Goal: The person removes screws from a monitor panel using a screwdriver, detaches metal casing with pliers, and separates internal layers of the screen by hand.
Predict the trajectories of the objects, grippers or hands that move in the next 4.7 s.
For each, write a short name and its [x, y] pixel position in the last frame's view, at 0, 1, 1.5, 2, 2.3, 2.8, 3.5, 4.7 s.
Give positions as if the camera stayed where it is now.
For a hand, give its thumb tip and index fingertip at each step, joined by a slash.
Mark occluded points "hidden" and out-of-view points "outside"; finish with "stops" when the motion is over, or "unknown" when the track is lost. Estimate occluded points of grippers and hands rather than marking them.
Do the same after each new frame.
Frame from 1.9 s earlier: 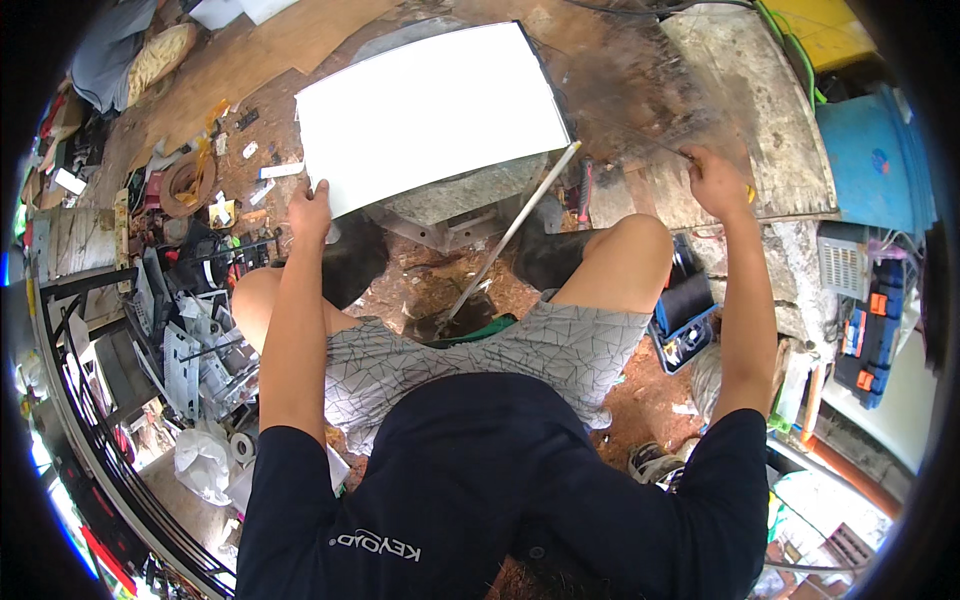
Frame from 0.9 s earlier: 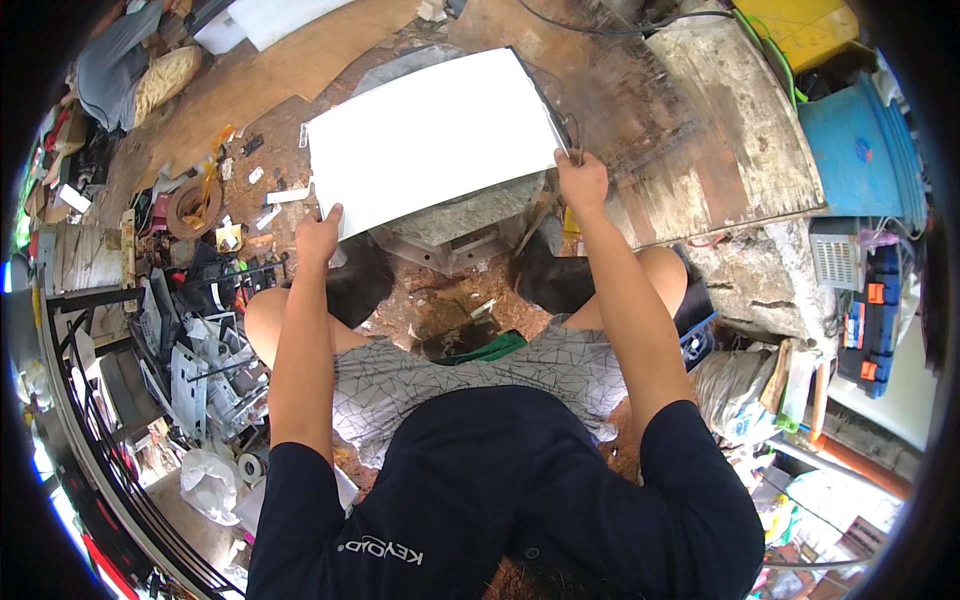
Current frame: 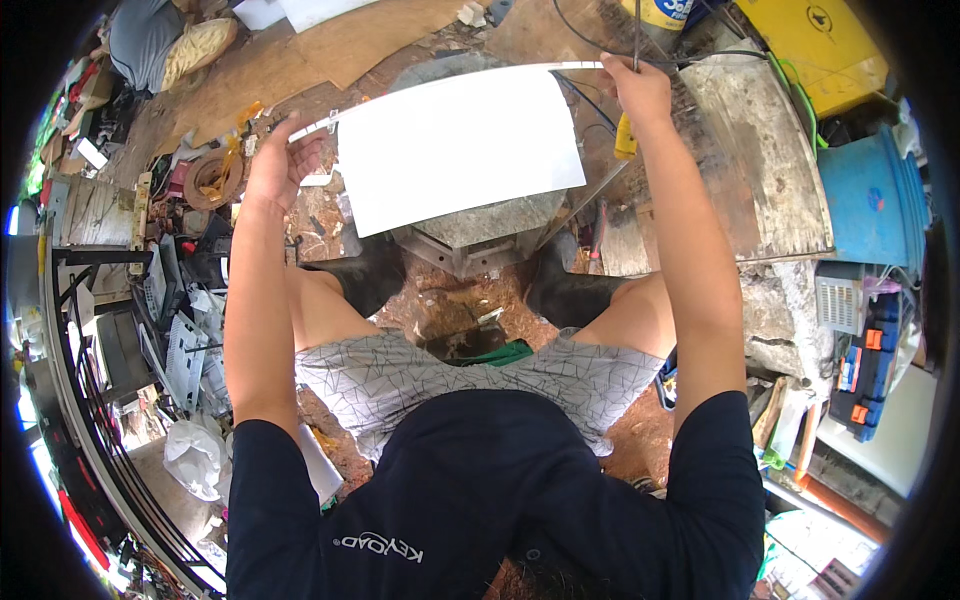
white backlight sheet: [459, 150] [476, 160] [483, 162] [451, 149] [441, 136] [450, 138] [455, 147] [466, 164]
translucent plastic diffuser sheet: [459, 142] [376, 48] outside [833, 425] [748, 485] [668, 474] [704, 423] [668, 440]
long yellow-handled screwdriver: [631, 82] outside outside [887, 465] [797, 479] [705, 478] [722, 441] [475, 88]
left hand: [296, 116]/[313, 119] [377, 150]/[350, 158] [384, 155]/[361, 160] [351, 134]/[322, 130] [336, 127]/[300, 121] [327, 121]/[303, 101] [312, 158]/[293, 133] [372, 168]/[353, 179]
right hand: [604, 61]/[608, 66] [412, 12]/outside outside [914, 415]/[910, 415] [786, 479]/[788, 487] [689, 480]/[688, 490] [711, 450]/[709, 455] [475, 97]/[477, 82]

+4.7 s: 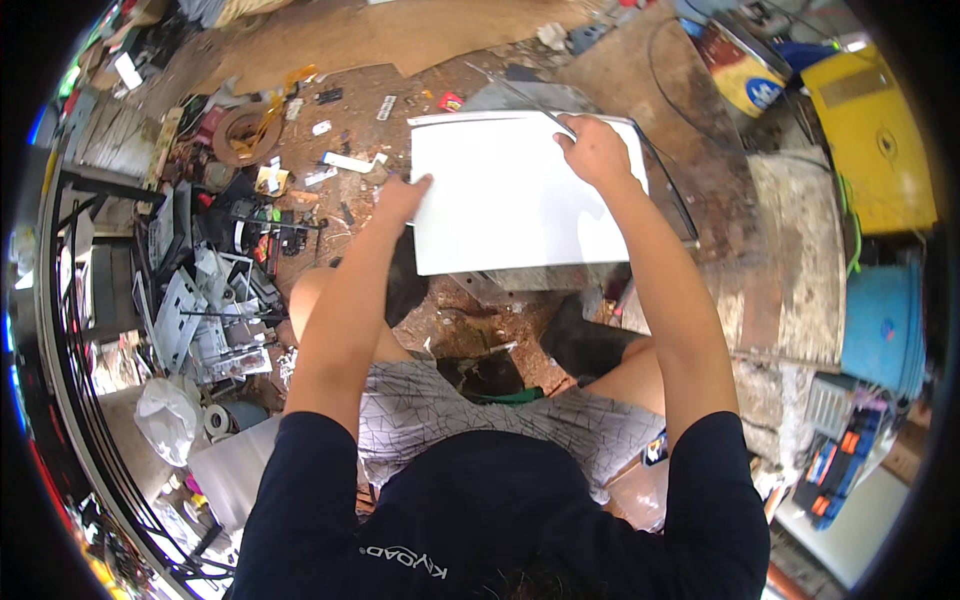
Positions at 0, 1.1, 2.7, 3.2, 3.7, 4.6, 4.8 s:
white backlight sheet: [522, 195] [175, 244] outside hidden hidden hidden hidden
long yellow-handled screwdriver: [562, 127] [755, 100] hidden [806, 79] [886, 161] [724, 193] [700, 181]
black plastic frame strip: [670, 183] [723, 149] hidden [711, 160] [751, 171] [672, 208] [644, 184]
metal backlight lamp strip with wires: [510, 115] hidden hidden [781, 57] [852, 110] hidden outside
metal backlight lamp strip with wires: [682, 246] [662, 213] hidden [633, 263] [667, 271] [659, 370] hidden
left hand: [431, 177]/[404, 181] [75, 344]/[70, 323] outside unknown
right hand: [561, 137]/[565, 121] [778, 45]/[771, 30] unknown

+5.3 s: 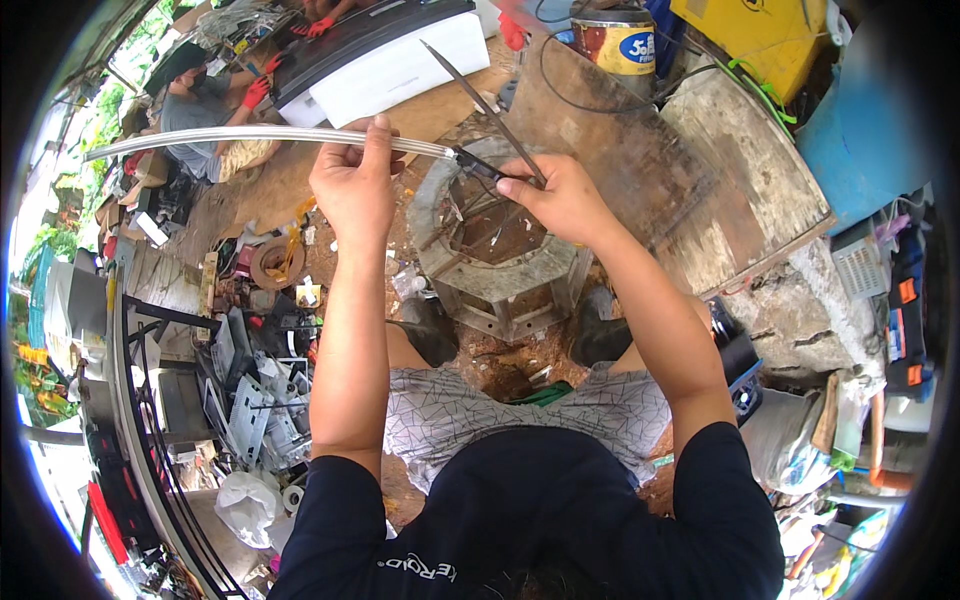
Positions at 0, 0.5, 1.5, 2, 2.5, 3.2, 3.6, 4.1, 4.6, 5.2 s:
long yellow-handled screwdriver: [519, 150] [522, 153] [511, 165] [514, 170] [513, 172] [528, 175] [551, 162] [546, 164] [545, 171] [562, 181]
black plastic frame strip: [492, 177] [501, 187] [510, 213] [500, 202] [500, 205] [517, 227] [521, 232] [520, 240] [514, 238] [510, 233]
metal backlight lamp strip with wires: [262, 132] [273, 135] [281, 155] [276, 154] [282, 144] [327, 108] [459, 58] [425, 77] stops
metal backlight lamp strip with wires: hidden hidden hidden hidden hidden [525, 308] [528, 330] hidden hidden hidden
left hand: [380, 117]/[381, 123] [398, 136]/[396, 144] [392, 143]/[394, 147] [391, 142]/[392, 146] [390, 141]/[388, 143] [434, 123]/[422, 135] [512, 65]/[458, 90] [471, 67]/[441, 110] [479, 122]/[447, 79] [497, 172]/[433, 105]
right hand: [503, 189]/[503, 182] [509, 197]/[509, 190] [502, 210]/[503, 202] [501, 212]/[501, 202] [506, 208]/[501, 208] [509, 213]/[501, 215] [516, 212]/[509, 208] [510, 208]/[499, 205] [509, 205]/[496, 201] [524, 221]/[519, 210]

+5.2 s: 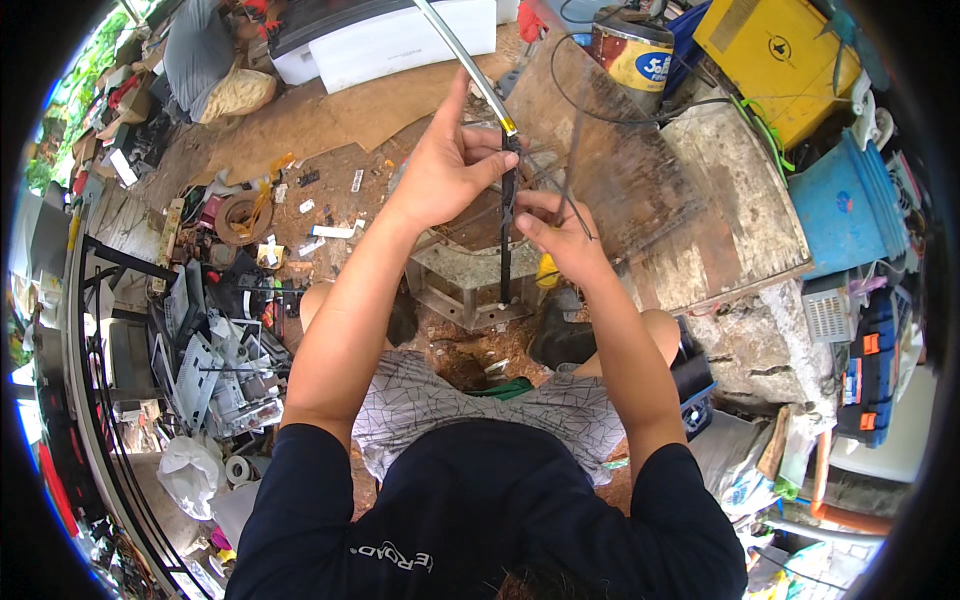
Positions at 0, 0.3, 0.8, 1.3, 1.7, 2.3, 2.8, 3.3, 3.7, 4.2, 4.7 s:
long yellow-handled screwdriver: [567, 180] [645, 163] [554, 131] [541, 139] [564, 121] [565, 145] [551, 135] [574, 109] [600, 136] [600, 134] [589, 178]
black plastic frame strip: [507, 222] [500, 220] [504, 230] [498, 247] [491, 245] [483, 235] [474, 225] [458, 212] [445, 186] [440, 192] [425, 210]
metal backlight lamp strip with wires: [454, 42] [455, 50] [463, 51] [463, 51] [429, 57] [495, 168] [500, 154] [512, 162] [510, 163] [515, 155] [519, 148]
metal backlight lamp strip with wires: hidden hidden hidden hidden hidden hidden [490, 317] [465, 316] [503, 292] [486, 292] [475, 301]
left hand: [509, 158]/[455, 77] [504, 158]/[449, 72] [509, 161]/[456, 77] [501, 167]/[455, 83] [489, 171]/[448, 101] [486, 175]/[454, 112] [486, 163]/[481, 138] [462, 133]/[458, 106] [389, 121]/[385, 99] [405, 137]/[400, 130] [379, 149]/[376, 142]
right hand: [522, 212]/[516, 200] [594, 155]/[589, 147] [524, 160]/[525, 161] [514, 175]/[519, 175] [515, 139]/[520, 142] [526, 151]/[522, 156] [502, 161]/[508, 134] [539, 129]/[541, 118] [563, 122]/[568, 107] [564, 121]/[566, 105] [564, 189]/[569, 178]

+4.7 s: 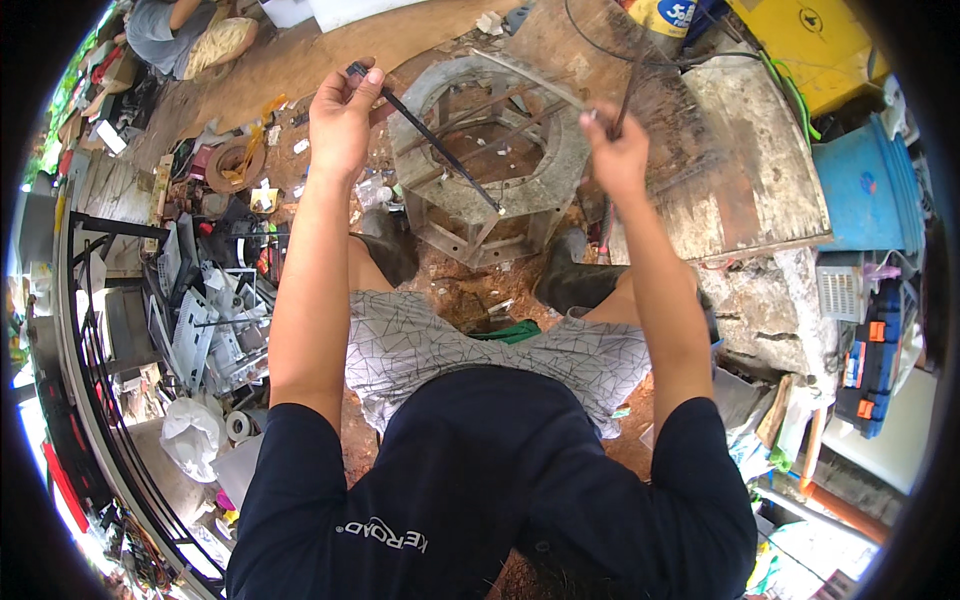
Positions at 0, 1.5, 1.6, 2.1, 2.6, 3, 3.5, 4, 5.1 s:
long yellow-handled screwdriver: [624, 105] [652, 329] [667, 347] stops
black plastic frame strip: [429, 138] [417, 147] [418, 140] [380, 129] [402, 80] [458, 62] [472, 76] [469, 79] [445, 109]
metal backlight lamp strip with wires: [533, 78] [524, 118] stops
metal backlight lamp strip with wires: [483, 237] [505, 229] [507, 227] [499, 170] [531, 57] [748, 160] [767, 101] [760, 99] [727, 124]
left hand: [377, 72]/[374, 66] [343, 74]/[337, 83] [337, 70]/[333, 79] [264, 96]/[262, 102] [357, 133]/[330, 123] [415, 136]/[396, 100] [455, 136]/[474, 142] [455, 143]/[478, 151] [452, 68]/[470, 54]
right hand: [583, 121]/[588, 111] [658, 311]/[678, 318] [684, 290]/[699, 291] [486, 183]/[490, 148] [510, 59]/[498, 30] [554, 21]/outside [559, 23]/outside [542, 33]/[512, 0] [511, 40]/[493, 2]

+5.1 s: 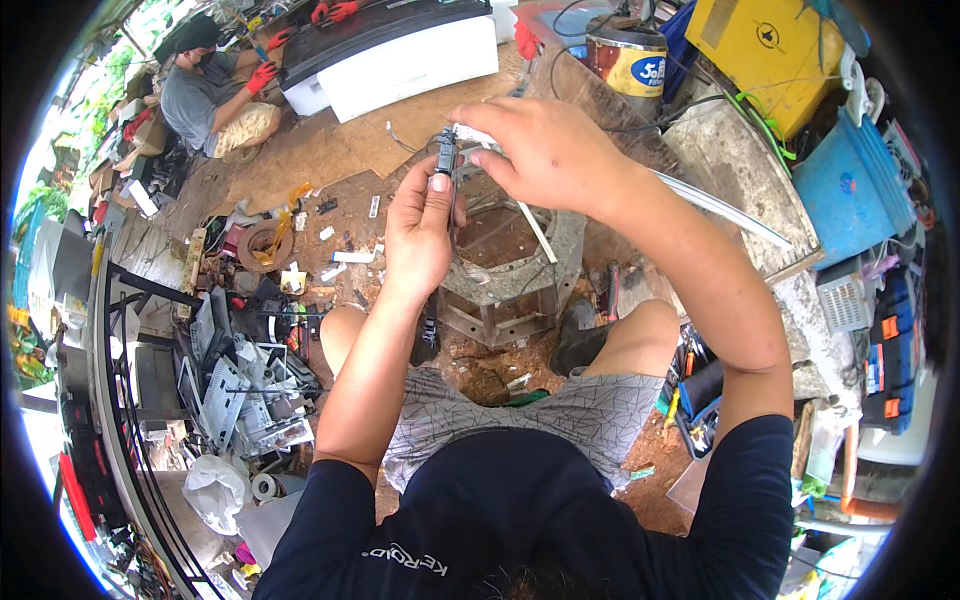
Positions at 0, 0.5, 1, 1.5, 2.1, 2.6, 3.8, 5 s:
black plastic frame strip: [441, 210] [444, 240] [438, 252] [441, 258] [413, 239] [199, 326] [280, 375] hidden
metal backlight lamp strip with wires: [667, 183] [655, 175] [645, 173] [640, 180] [507, 131] [611, 142] [615, 197] [502, 223]
left hand: [442, 176]/[457, 161] [445, 176]/[432, 144] [439, 161]/[430, 147] [435, 159]/[424, 150] [358, 172]/[358, 149] [206, 329]/[190, 318] [273, 365]/[267, 360] [489, 251]/[515, 241]
right hand: [482, 150]/[465, 119] [472, 154]/[456, 122] [466, 158]/[454, 132] [465, 163]/[453, 138] [480, 141]/[476, 111] [606, 74]/[595, 49] [651, 134]/[641, 102] [570, 134]/[577, 92]

